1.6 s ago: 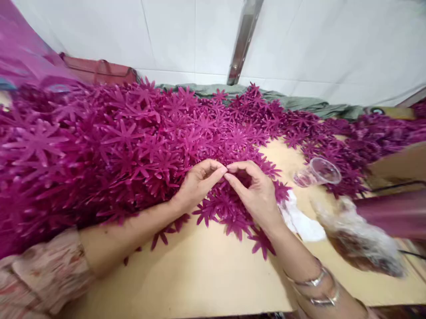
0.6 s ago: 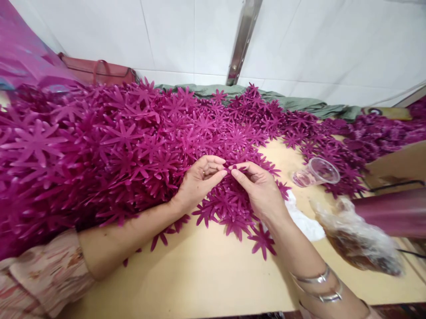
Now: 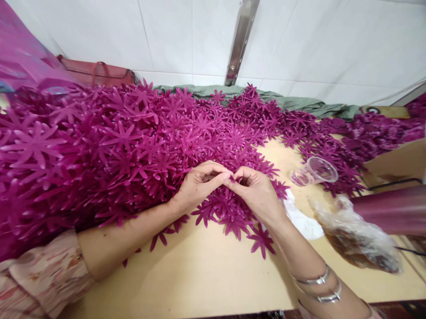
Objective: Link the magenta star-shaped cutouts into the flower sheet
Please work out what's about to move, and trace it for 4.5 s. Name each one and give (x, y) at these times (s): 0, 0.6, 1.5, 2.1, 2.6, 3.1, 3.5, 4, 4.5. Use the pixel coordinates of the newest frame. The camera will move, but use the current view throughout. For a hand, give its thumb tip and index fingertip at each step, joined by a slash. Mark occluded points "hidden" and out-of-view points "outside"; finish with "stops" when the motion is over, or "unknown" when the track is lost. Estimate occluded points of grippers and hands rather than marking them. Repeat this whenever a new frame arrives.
magenta star-shaped cutout: (231, 178) (228, 175) (233, 177) (222, 164) (227, 172) (229, 175) (229, 177) (227, 173) (227, 172)
left hand: (229, 175)/(231, 176) (226, 171)/(223, 168) (229, 174)/(228, 175) (216, 163)/(217, 157) (225, 170)/(224, 158) (228, 172)/(229, 169) (228, 172)/(227, 174) (226, 169)/(223, 174) (228, 170)/(224, 177)
right hand: (223, 179)/(233, 184) (224, 181)/(232, 176) (239, 164)/(240, 181) (241, 167)/(249, 175) (233, 171)/(232, 161) (230, 172)/(230, 175) (231, 171)/(231, 177) (233, 170)/(235, 160) (226, 176)/(224, 162)

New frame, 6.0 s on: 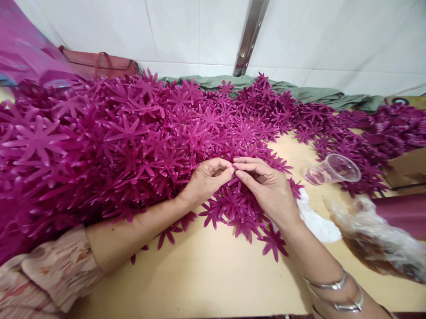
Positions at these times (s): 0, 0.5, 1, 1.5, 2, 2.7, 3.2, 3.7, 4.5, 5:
magenta star-shaped cutout: hidden hidden hidden hidden (238, 171) (262, 162) (263, 160) hidden hidden hidden
left hand: (237, 170)/(234, 172) (237, 166)/(232, 172) (234, 166)/(234, 170) (234, 170)/(230, 173) (237, 174)/(236, 177) (222, 158)/(217, 162) (223, 155)/(218, 154) (239, 173)/(231, 165) (236, 171)/(236, 171) (235, 172)/(233, 173)
right hand: (237, 173)/(232, 166) (235, 174)/(229, 165) (238, 171)/(232, 163) (240, 168)/(236, 168) (241, 168)/(239, 170) (283, 150)/(265, 157) (263, 158)/(262, 156) (242, 172)/(242, 165) (239, 174)/(237, 167) (238, 174)/(235, 171)

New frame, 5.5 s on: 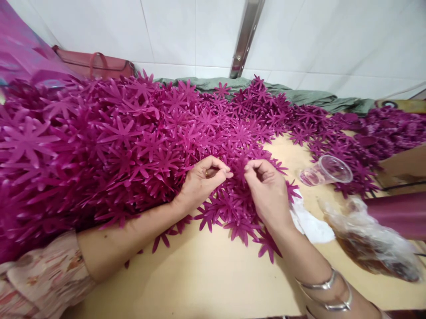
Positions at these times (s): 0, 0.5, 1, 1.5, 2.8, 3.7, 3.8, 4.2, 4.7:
magenta star-shaped cutout: hidden (234, 170) (269, 159) (263, 161) hidden hidden hidden hidden hidden
left hand: (229, 171)/(225, 171) (233, 171)/(230, 170) (225, 163)/(222, 163) (224, 162)/(224, 161) (234, 170)/(232, 167) (233, 171)/(234, 168) (234, 171)/(234, 168) (235, 173)/(234, 170) (231, 168)/(226, 167)
right hand: (246, 167)/(243, 168) (235, 172)/(235, 170) (272, 156)/(268, 159) (254, 162)/(261, 148) (235, 173)/(233, 171) (237, 173)/(233, 171) (235, 173)/(233, 171) (237, 173)/(235, 173) (236, 169)/(239, 158)

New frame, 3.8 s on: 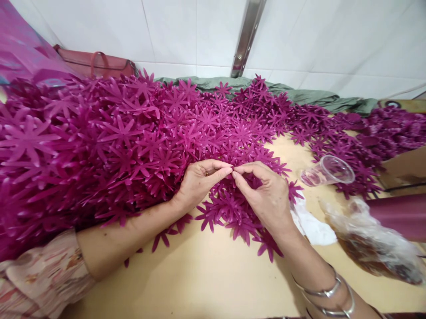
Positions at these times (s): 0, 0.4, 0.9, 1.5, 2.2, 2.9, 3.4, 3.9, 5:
left hand: (234, 171)/(234, 168) (235, 172)/(235, 169) (232, 168)/(227, 167) (235, 170)/(230, 169) (235, 171)/(230, 170) (235, 171)/(232, 171) (235, 173)/(232, 168) (231, 164)/(229, 164) (234, 169)/(224, 163)
right hand: (235, 173)/(233, 171) (238, 173)/(235, 173) (237, 169)/(239, 158) (236, 172)/(235, 167) (235, 174)/(233, 171) (237, 174)/(234, 173) (236, 174)/(235, 173) (242, 166)/(243, 153) (248, 164)/(250, 155)

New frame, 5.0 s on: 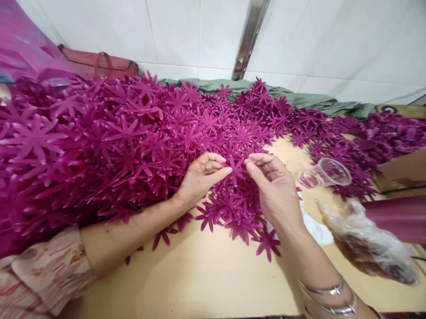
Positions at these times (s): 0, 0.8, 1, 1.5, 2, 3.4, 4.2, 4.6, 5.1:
left hand: (235, 170)/(225, 164) (232, 170)/(222, 162) (233, 172)/(222, 161) (234, 171)/(227, 165) (236, 175)/(228, 165) (235, 172)/(233, 169) (229, 174)/(228, 175) stops
right hand: (248, 165)/(250, 157) (242, 174)/(243, 162) (236, 176)/(234, 169) (238, 174)/(236, 169) (237, 175)/(237, 171) (237, 174)/(236, 173) (233, 176)/(231, 173) stops

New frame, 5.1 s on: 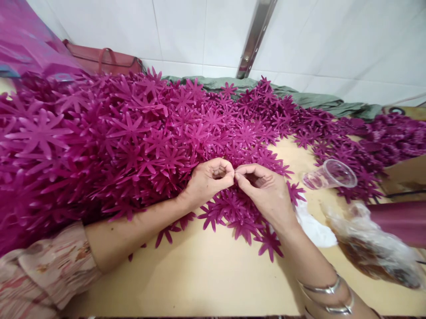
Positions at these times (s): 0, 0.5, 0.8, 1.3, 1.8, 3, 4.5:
left hand: (235, 176)/(232, 176) (235, 177)/(233, 176) (235, 174)/(230, 176) (234, 173)/(231, 174) (239, 171)/(233, 167) (234, 171)/(230, 172) (244, 177)/(239, 173)
right hand: (236, 177)/(234, 173) (239, 174)/(236, 174) (238, 176)/(233, 163) (239, 174)/(232, 173) (243, 171)/(240, 168) (235, 175)/(233, 167) (245, 176)/(247, 179)

